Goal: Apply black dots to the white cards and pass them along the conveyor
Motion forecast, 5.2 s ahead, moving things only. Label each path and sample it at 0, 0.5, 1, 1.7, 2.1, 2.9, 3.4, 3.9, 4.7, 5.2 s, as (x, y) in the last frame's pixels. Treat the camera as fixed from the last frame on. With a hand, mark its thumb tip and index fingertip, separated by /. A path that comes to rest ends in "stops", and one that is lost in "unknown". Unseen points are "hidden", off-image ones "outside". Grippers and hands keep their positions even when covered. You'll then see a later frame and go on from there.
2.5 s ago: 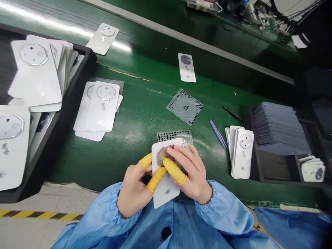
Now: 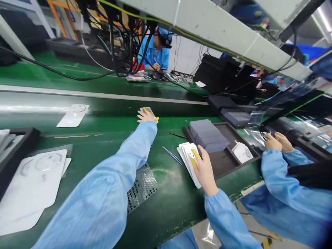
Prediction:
white card with octagonal camera ring: (148, 114) (135, 114) (109, 189) (117, 199) (94, 207) (105, 204) (106, 202) (105, 206) (98, 208) (74, 231)
clear sheet with rows of black dots: (140, 188) (132, 189) (126, 186) (121, 188) (127, 189) (125, 175) (125, 175) (125, 175) (125, 175) (130, 183)
left hand: (162, 114)/(159, 109) (140, 117)/(137, 112) (107, 199)/(111, 197) (118, 218)/(124, 218) (103, 222)/(105, 213) (124, 221)/(112, 201) (125, 225)/(113, 203) (114, 212)/(105, 193) (108, 208)/(111, 208) (76, 211)/(66, 200)
right hand: (194, 160)/(192, 151) (148, 179)/(148, 178) (142, 182)/(145, 177) (131, 208)/(121, 208) (133, 203)/(124, 204) (126, 211)/(113, 202) (121, 218)/(111, 195) (127, 205)/(122, 184) (125, 208)/(119, 192) (140, 193)/(133, 187)

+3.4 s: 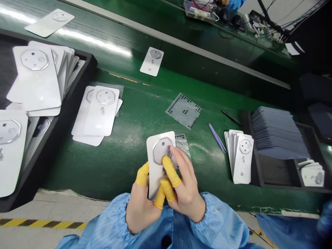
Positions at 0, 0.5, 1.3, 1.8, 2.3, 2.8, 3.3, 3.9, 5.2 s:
white card with octagonal camera ring: (161, 165) (157, 165) (155, 169) (125, 166) (164, 184) (145, 168) (170, 175) (169, 171) (170, 183)
clear sheet with rows of black dots: (181, 146) (181, 146) (181, 146) (173, 150) (169, 149) (171, 153) (176, 144) stops
left hand: (165, 184)/(157, 161) (162, 172)/(151, 149) (157, 166)/(159, 167) (127, 152)/(119, 139) (163, 172)/(165, 174) (142, 160)/(142, 155) (169, 173)/(167, 162) (163, 170)/(167, 170) (170, 178)/(174, 177)
right hand: (167, 180)/(165, 160) (172, 171)/(176, 153) (170, 173)/(173, 160) (179, 162)/(176, 155) (175, 169)/(168, 164) (172, 156)/(168, 154) (174, 170)/(168, 161) (169, 177)/(165, 159) (174, 170)/(183, 150)

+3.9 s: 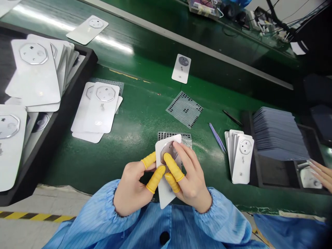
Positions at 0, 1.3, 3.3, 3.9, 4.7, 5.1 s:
white card with octagonal camera ring: (168, 170) (168, 181) (244, 156) stops
white card with octagonal camera ring: (181, 68) (181, 68) hidden hidden (174, 176) (149, 169)
clear sheet with rows of black dots: (175, 142) (175, 142) hidden (196, 175) (175, 157) (175, 159)
left hand: (162, 169)/(166, 169) (169, 177)/(173, 176) unknown
right hand: (168, 176)/(164, 158) (173, 169)/(183, 149) unknown

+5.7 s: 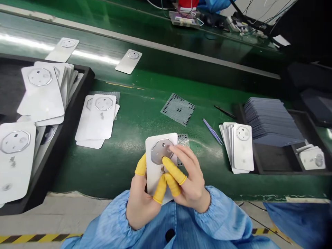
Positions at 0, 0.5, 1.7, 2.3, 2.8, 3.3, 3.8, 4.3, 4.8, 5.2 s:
white card with octagonal camera ring: (161, 169) (160, 164) (159, 181) (155, 169) (151, 160) (166, 166) (169, 168) (167, 168) (168, 171) (170, 165)
clear sheet with rows of black dots: (182, 147) (182, 147) (168, 148) (169, 143) (170, 140) stops
left hand: (170, 179)/(157, 150) (169, 179)/(154, 152) (169, 164)/(172, 162) (136, 142)/(140, 136) (143, 154)/(137, 136) (163, 163)/(166, 152) (168, 165)/(170, 160) (164, 163)/(166, 164) (163, 165)/(167, 165) (168, 159)/(170, 150)
right hand: (172, 174)/(164, 163) (170, 179)/(165, 157) (177, 165)/(170, 161) unknown

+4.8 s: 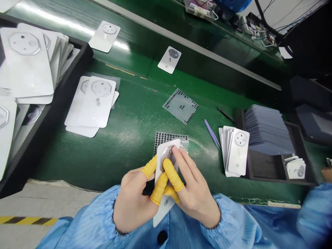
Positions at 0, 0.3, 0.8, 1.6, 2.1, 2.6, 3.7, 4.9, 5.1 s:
white card with octagonal camera ring: (165, 181) (169, 175) (168, 179) (163, 171) (238, 152) stops
white card with octagonal camera ring: (170, 59) (170, 59) (170, 59) (170, 59) (170, 59) (177, 65) (144, 160) (127, 157) (137, 161)
clear sheet with rows of black dots: (172, 143) (172, 143) (172, 143) (172, 143) (172, 143) (172, 143) (177, 154) (177, 154) (180, 151)
left hand: (161, 177)/(166, 177) (168, 170)/(172, 158) (172, 173)/(176, 169) (168, 167)/(171, 164) (177, 77)/(171, 76) (189, 62)/(184, 56) (157, 154)/(155, 155) (145, 159)/(144, 142) unknown
right hand: (171, 181)/(164, 162) (182, 171)/(194, 145) (180, 173)/(179, 161) (176, 165)/(179, 149) (249, 141)/(263, 131) (186, 156)/(194, 141) (191, 156)/(195, 140) (178, 156)/(177, 154) (179, 159)/(179, 155)

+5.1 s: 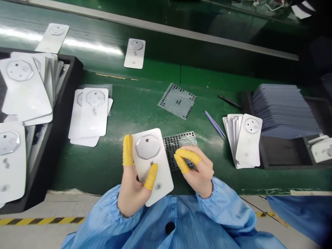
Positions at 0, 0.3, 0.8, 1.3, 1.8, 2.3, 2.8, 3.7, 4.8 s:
white card with octagonal camera ring: (143, 163) (166, 169) (165, 166) (172, 170) (171, 172) (171, 171) (167, 168) (170, 166) (168, 164)
clear sheet with rows of black dots: (180, 150) (187, 142) stops
right hand: (178, 158)/(176, 155) (176, 173)/(167, 161) (172, 178)/(168, 156) (187, 173)/(178, 156) (179, 165)/(177, 158) (178, 168)/(175, 163) (179, 159)/(178, 155) (177, 164)/(173, 160) (176, 175)/(169, 159)

